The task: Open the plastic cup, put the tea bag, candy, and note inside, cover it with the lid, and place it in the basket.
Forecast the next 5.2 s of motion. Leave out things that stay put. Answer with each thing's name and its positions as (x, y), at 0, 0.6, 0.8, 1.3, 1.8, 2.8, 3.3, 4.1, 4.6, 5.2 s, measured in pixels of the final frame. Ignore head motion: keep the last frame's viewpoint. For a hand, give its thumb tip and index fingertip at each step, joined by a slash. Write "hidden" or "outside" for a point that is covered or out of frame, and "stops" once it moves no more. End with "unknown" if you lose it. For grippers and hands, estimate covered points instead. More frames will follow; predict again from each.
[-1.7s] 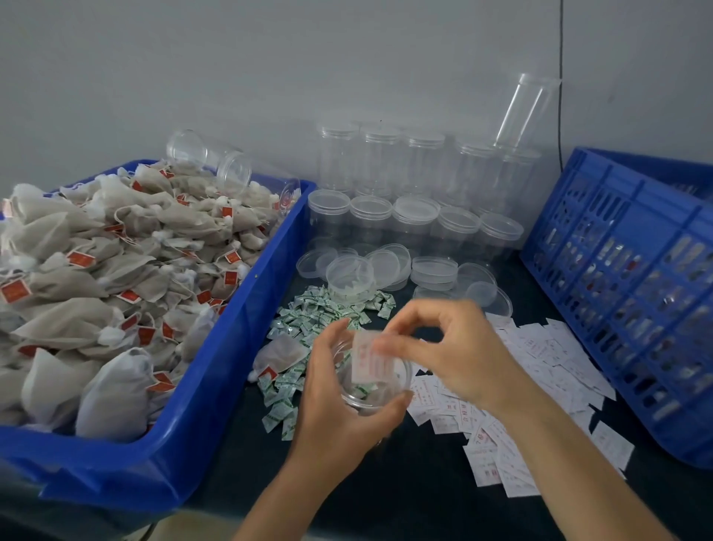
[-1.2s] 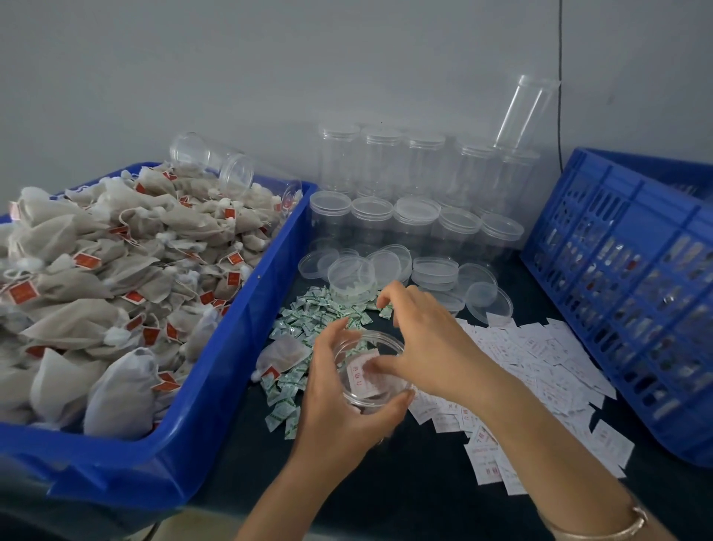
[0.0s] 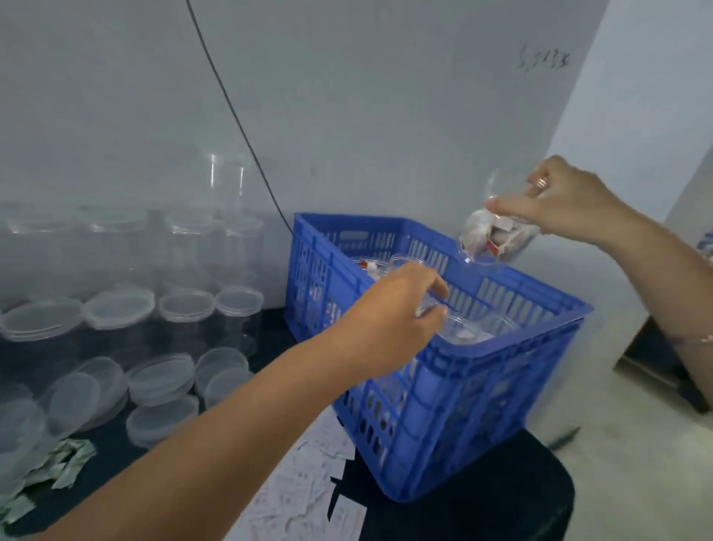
clear plastic cup: (499, 223) (514, 303) (520, 305) (536, 294) (538, 287) (524, 322) (519, 319) (458, 311) hidden hidden
white paper note: (504, 223) (509, 296) (511, 290) hidden hidden hidden hidden hidden hidden hidden
left hand: (445, 300)/(447, 290) (475, 291)/(494, 291) (511, 319)/(523, 320) (495, 314)/(505, 303) (517, 321)/(495, 310) (508, 326)/(467, 332) (496, 301)/(485, 309) (236, 251)/(251, 257) outside outside
right hand: (483, 202)/(524, 184) (488, 283)/(524, 286) (494, 268)/(537, 282) (516, 257)/(545, 272) (526, 245)/(551, 265) (499, 308)/(494, 307) (485, 279)/(507, 314) (321, 213)/(344, 233) (90, 274)/(120, 282) outside

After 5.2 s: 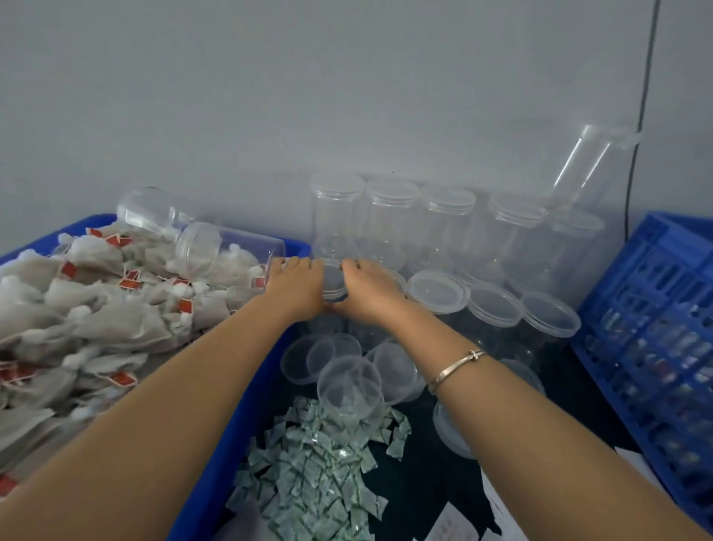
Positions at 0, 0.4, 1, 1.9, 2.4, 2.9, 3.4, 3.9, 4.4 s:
clear plastic cup: (329, 301) (325, 298) (346, 300) outside outside outside outside outside outside
translucent round lid: (331, 279) (326, 277) (352, 293) outside outside outside outside outside outside
left hand: (332, 298)/(317, 263) (323, 303)/(320, 256) (355, 329)/(338, 246) outside outside outside outside outside outside
right hand: (323, 305)/(343, 268) (317, 309)/(330, 257) (340, 351)/(345, 253) outside outside outside outside outside outside

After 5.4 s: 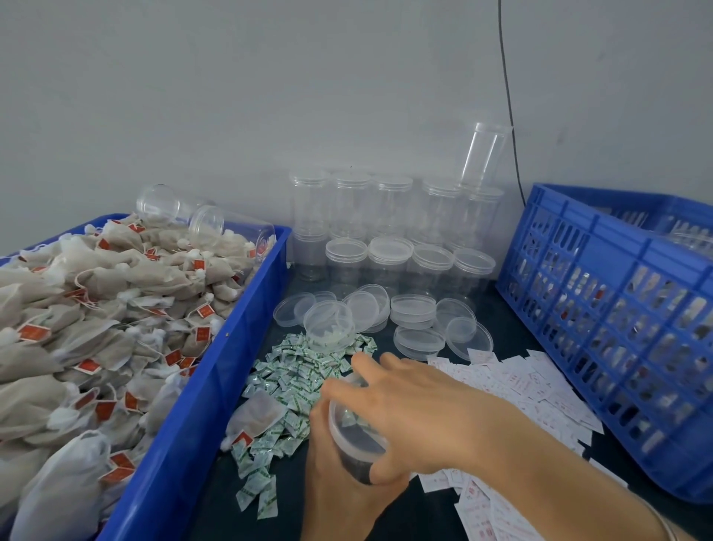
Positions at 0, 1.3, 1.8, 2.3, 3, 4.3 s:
clear plastic cup: (361, 446) (378, 422) (383, 427) (387, 431) (375, 436) (375, 436)
translucent round lid: (361, 422) (380, 340) (408, 301) stops
left hand: (419, 482)/(370, 393) (421, 450)/(364, 378) unknown
right hand: (371, 467)/(327, 394) (358, 361)/(394, 312) (386, 289)/(416, 292) (395, 305)/(409, 300) (339, 466)/(385, 380) (336, 485)/(397, 382)

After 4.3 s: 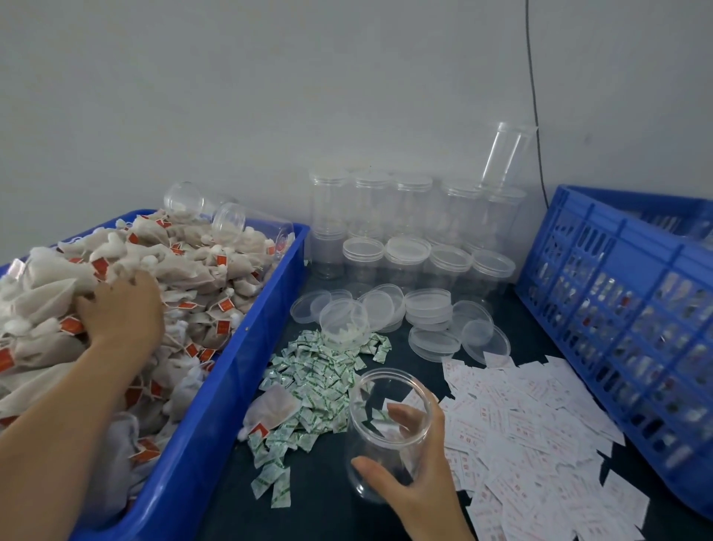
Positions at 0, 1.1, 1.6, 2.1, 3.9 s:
tea bag with red tag: hidden (379, 350) (402, 452) (403, 449) (407, 455)
left hand: (144, 320)/(130, 293) (400, 384)/(415, 335) (212, 313)/(225, 303) (214, 330)/(212, 326) (219, 301)/(221, 311)

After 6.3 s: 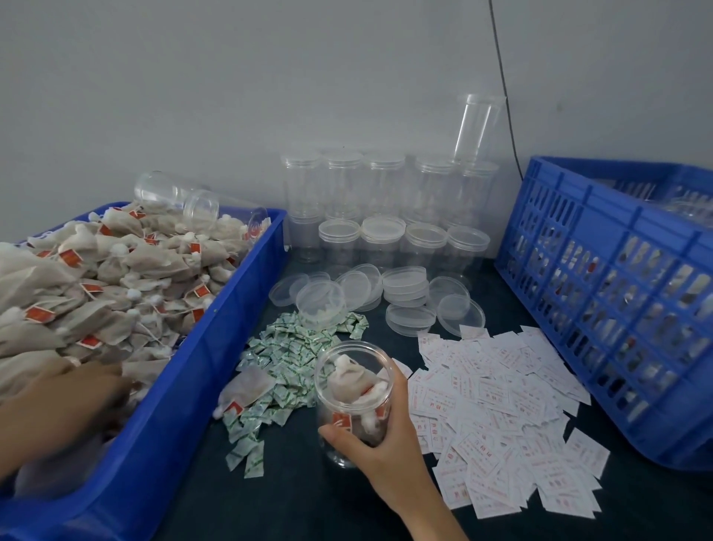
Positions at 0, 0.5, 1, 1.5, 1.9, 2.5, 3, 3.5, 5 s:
clear plastic cup: (353, 402) (353, 403) (353, 404) (353, 406) (351, 396) (320, 393) stops
tea bag with red tag: hidden hidden (179, 327) (351, 360) (343, 377) (322, 382) (320, 383) (320, 384) (311, 381)
small green candy packet: hidden hidden hidden hidden hidden hidden (341, 337) (323, 302) hidden
right hand: (317, 434)/(370, 351) (317, 434)/(368, 351) (316, 434)/(369, 351) (317, 432)/(369, 351) (299, 446)/(359, 349) (326, 363)/(317, 344) (342, 352)/(338, 345) (326, 303)/(326, 294) (314, 382)/(308, 353)

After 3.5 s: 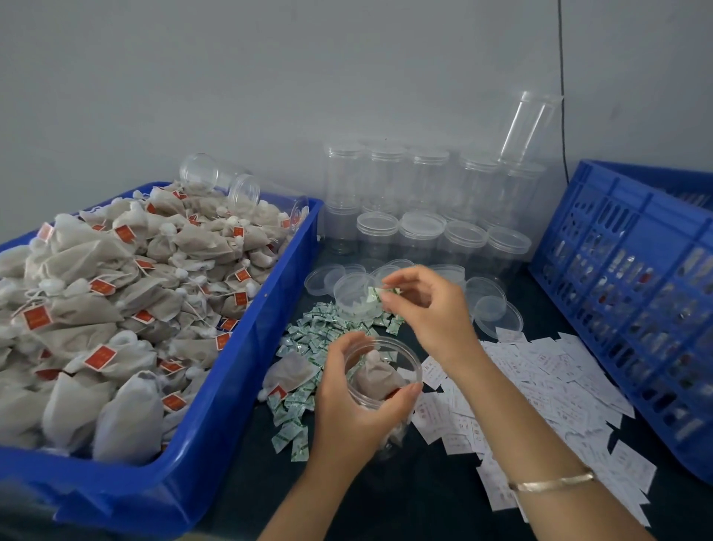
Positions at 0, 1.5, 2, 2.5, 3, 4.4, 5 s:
clear plastic cup: (381, 388) (381, 385) (384, 389) (671, 279) outside outside outside
tea bag with red tag: (378, 376) (369, 372) (370, 373) (618, 263) hidden hidden hidden
white paper note: hidden (383, 389) (391, 387) (655, 283) outside outside hidden
left hand: (422, 390)/(375, 334) (421, 390)/(377, 332) (405, 450)/(369, 353) (676, 371)/(625, 268) outside outside (515, 187)/(519, 187)
right hand: (379, 296)/(382, 286) (368, 374)/(362, 344) (376, 421)/(389, 336) (604, 284)/(607, 227) outside outside (550, 168)/(558, 151)

